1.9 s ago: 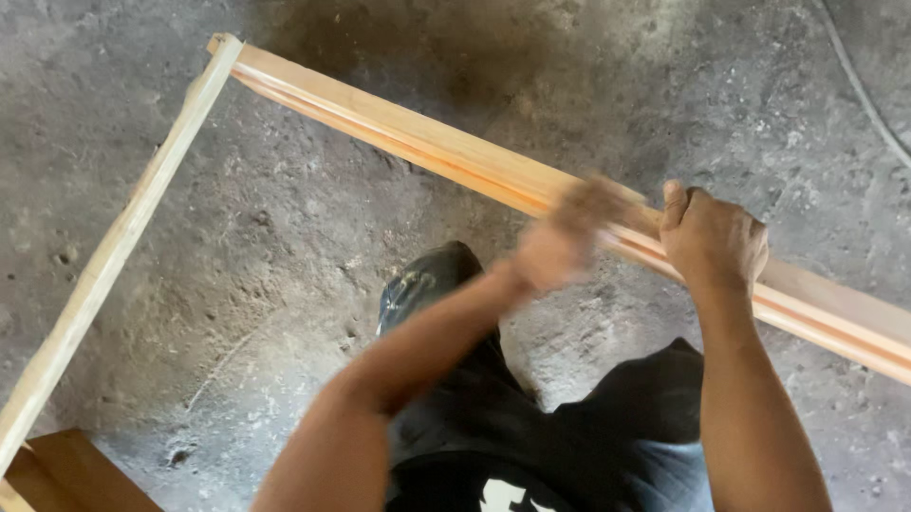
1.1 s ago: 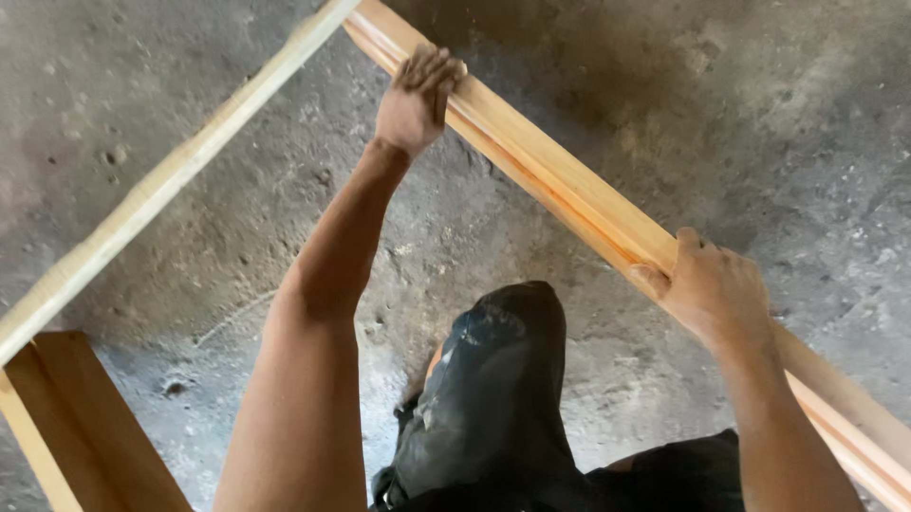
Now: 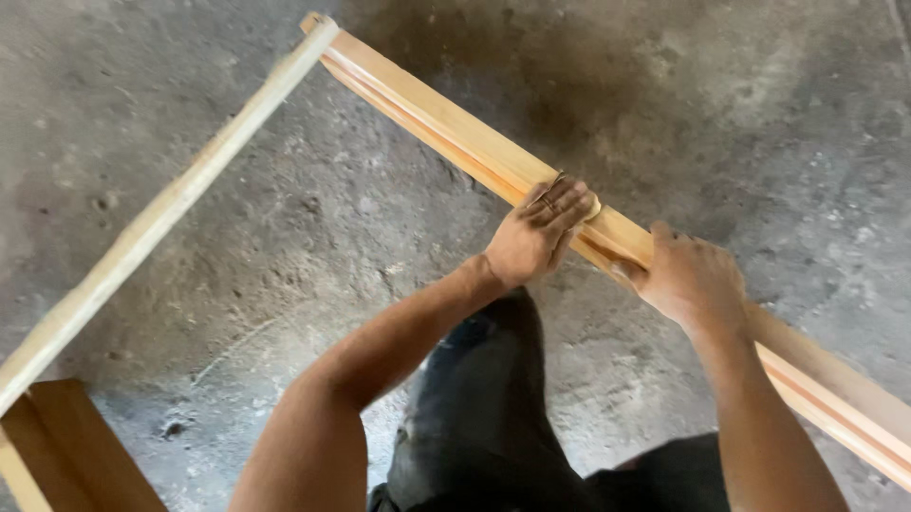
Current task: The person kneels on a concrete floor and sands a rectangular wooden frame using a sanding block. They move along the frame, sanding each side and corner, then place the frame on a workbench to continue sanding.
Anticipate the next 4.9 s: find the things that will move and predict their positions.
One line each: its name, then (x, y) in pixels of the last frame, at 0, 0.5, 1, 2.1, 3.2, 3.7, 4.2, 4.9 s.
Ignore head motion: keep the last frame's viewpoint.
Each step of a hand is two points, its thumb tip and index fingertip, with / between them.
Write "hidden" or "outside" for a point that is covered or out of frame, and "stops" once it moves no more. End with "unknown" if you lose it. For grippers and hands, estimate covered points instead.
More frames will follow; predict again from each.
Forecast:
small folded piece of sandpaper: (589, 208) (439, 86) (368, 46) (422, 153) (485, 171) hidden hidden hidden
left hand: (543, 215)/(568, 191) (430, 115)/(440, 83) (386, 62)/(355, 43) (441, 136)/(426, 116) (500, 178)/(487, 175) (449, 152)/(449, 164) (445, 149)/(442, 160) (368, 91)/(370, 105)
right hand: (617, 271)/(658, 258) (618, 269)/(658, 254) (614, 264)/(658, 258) (612, 265)/(655, 253) (616, 274)/(647, 254) (612, 267)/(644, 247) stops

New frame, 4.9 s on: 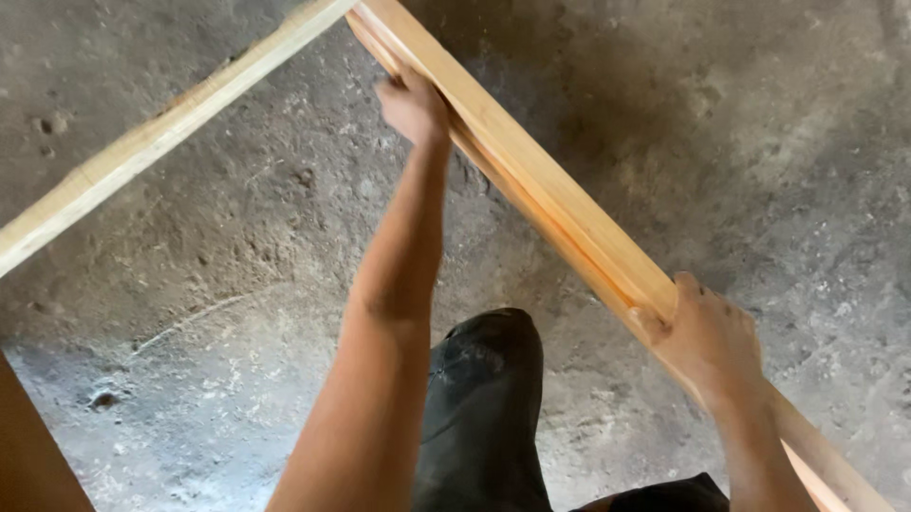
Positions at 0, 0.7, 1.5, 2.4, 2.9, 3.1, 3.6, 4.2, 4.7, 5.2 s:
small folded piece of sandpaper: hidden hidden (426, 125) hidden hidden hidden (436, 86) (366, 33) (380, 57) (396, 85)
left hand: (402, 56)/(399, 72) (385, 28)/(378, 41) (430, 105)/(429, 115) (353, 13)/(355, 21) (345, 5)/(344, 21) (436, 93)/(435, 101) (448, 97)/(438, 89) (372, 31)/(362, 51) (358, 5)/(349, 7) (406, 78)/(408, 86)
right hand: (638, 309)/(676, 297) (636, 306)/(678, 298) (509, 177)/(554, 157) (510, 173)/(551, 163) (509, 179)/(547, 165) (509, 171)/(552, 160) stops

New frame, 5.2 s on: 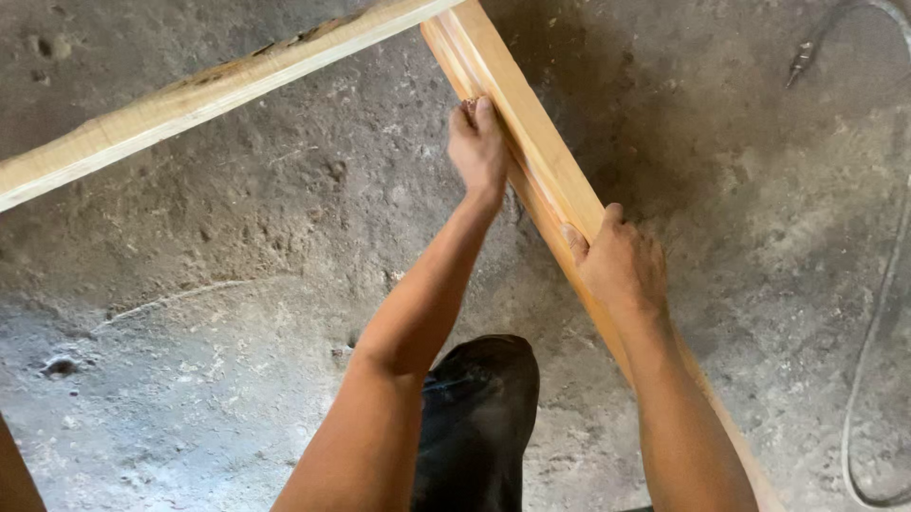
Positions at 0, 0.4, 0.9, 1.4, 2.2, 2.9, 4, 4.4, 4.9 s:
small folded piece of sandpaper: (470, 110) (444, 65) (471, 93) (483, 128) (491, 118) (499, 110) hidden hidden (487, 286)
left hand: (485, 108)/(480, 112) (464, 69)/(460, 74) (479, 76)/(475, 85) (493, 110)/(484, 119) (430, 11)/(430, 18) (504, 111)/(488, 107) (473, 97)/(471, 66) (515, 254)/(522, 228) (480, 303)/(471, 247)
right hand: (567, 230)/(609, 231) (570, 230)/(610, 226) (570, 229)/(611, 221) (569, 235)/(609, 229) (569, 228)/(607, 223) (568, 231)/(608, 229) (567, 232)/(608, 230) (569, 230)/(609, 227) (472, 308)/(485, 292)

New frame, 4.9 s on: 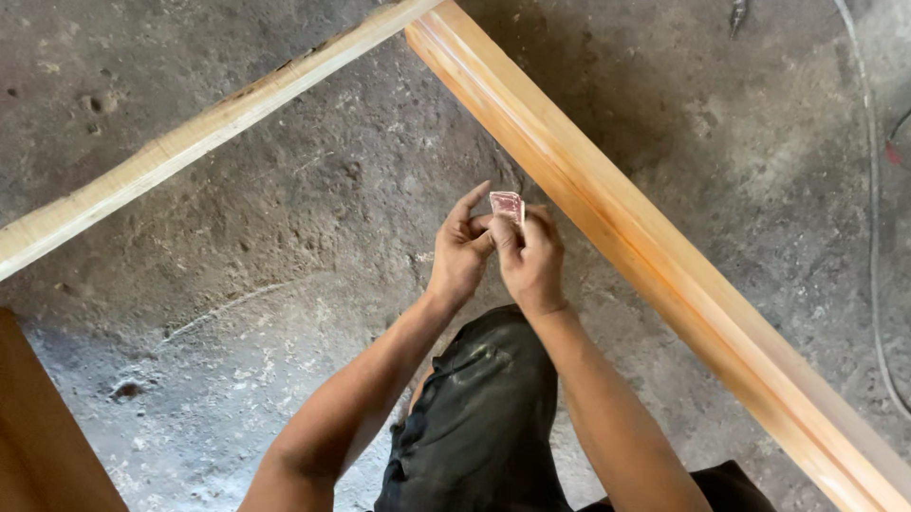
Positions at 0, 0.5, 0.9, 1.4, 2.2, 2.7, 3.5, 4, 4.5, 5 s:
small folded piece of sandpaper: (507, 209) (578, 206) hidden hidden hidden (610, 160) (548, 130) (563, 150) (552, 134) (519, 144)
left hand: (503, 231)/(485, 185) (331, 90)/(281, 55) (320, 76)/(283, 68) (317, 71)/(280, 64) (314, 68)/(283, 67) (318, 75)/(284, 68) (317, 77)/(286, 76) (315, 74)/(283, 70) (314, 73)/(282, 66) (310, 71)/(298, 56)
right hand: (499, 220)/(507, 208) (577, 212)/(587, 199) (522, 151)/(525, 142) (517, 141)/(511, 134) (540, 160)/(538, 155) (604, 190)/(595, 175) (559, 140)/(551, 118) (570, 147)/(565, 133) (566, 146)/(558, 123) (514, 150)/(521, 129)

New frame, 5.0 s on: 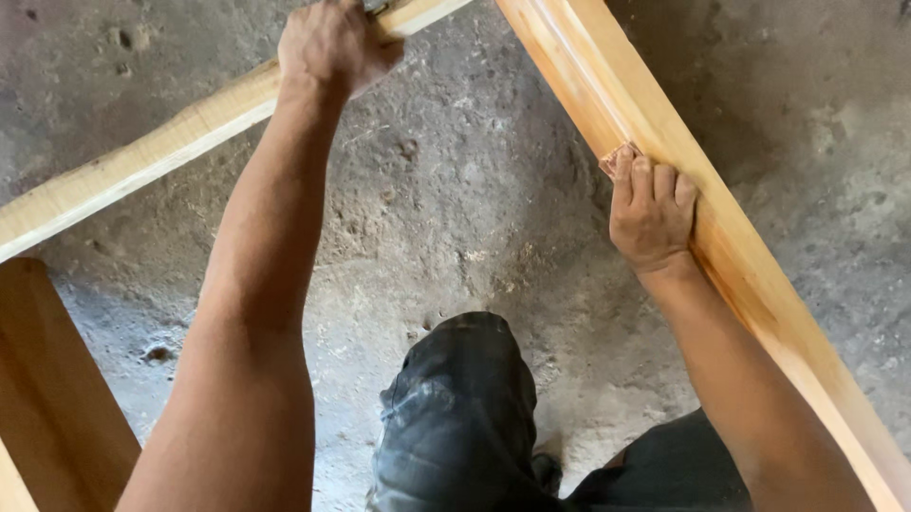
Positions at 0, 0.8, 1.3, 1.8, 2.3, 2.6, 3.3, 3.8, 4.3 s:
small folded piece of sandpaper: (618, 159) hidden hidden (815, 456) (633, 220) hidden hidden hidden hidden
left hand: (372, 42)/(359, 20) (375, 49)/(359, 13) (374, 44)/(340, 37) (674, 378)/(680, 312) (623, 215)/(619, 224) (687, 264)/(670, 262) (704, 243)/(689, 236) (672, 237)/(669, 233) (701, 243)/(697, 232)
right hand: (610, 166)/(624, 141) (553, 73)/(565, 67) (837, 414)/(839, 417) (817, 448)/(839, 457) outside (906, 385)/(893, 400) outside/(876, 421) (906, 405)/(862, 421) outside/(870, 417)

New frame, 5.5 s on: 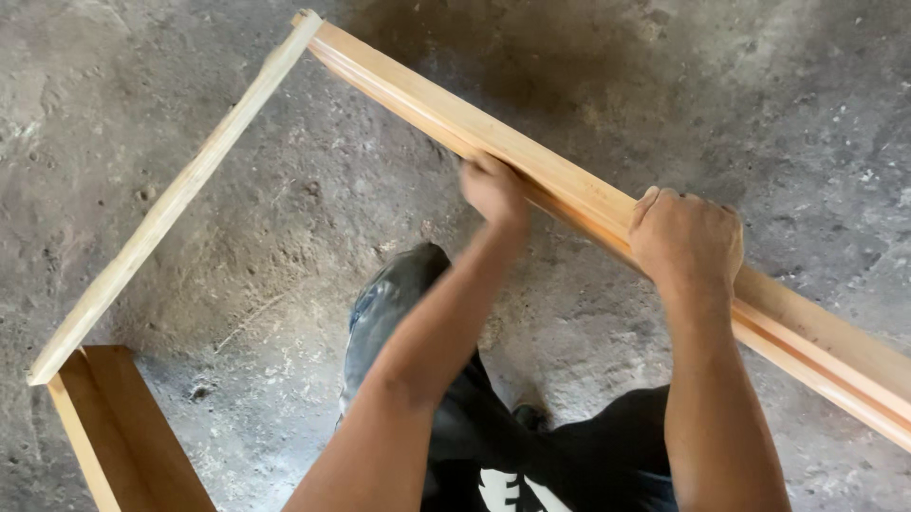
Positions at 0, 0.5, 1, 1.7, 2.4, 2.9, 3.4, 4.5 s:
small folded piece of sandpaper: hidden (517, 216) (519, 240) (572, 247) (685, 307) (531, 176) hidden outside
left hand: (481, 152)/(492, 158) (511, 194)/(511, 198) (523, 208)/(524, 202) (502, 80)/(501, 82) (511, 98)/(497, 110) (514, 72)/(499, 94) (514, 78)/(489, 96) (501, 78)/(474, 95)
right hand: (656, 187)/(662, 224) (648, 194)/(657, 209) (514, 253)/(510, 209) (585, 245)/(586, 235) (677, 301)/(700, 302) (560, 191)/(564, 182) (704, 259)/(725, 245) outside

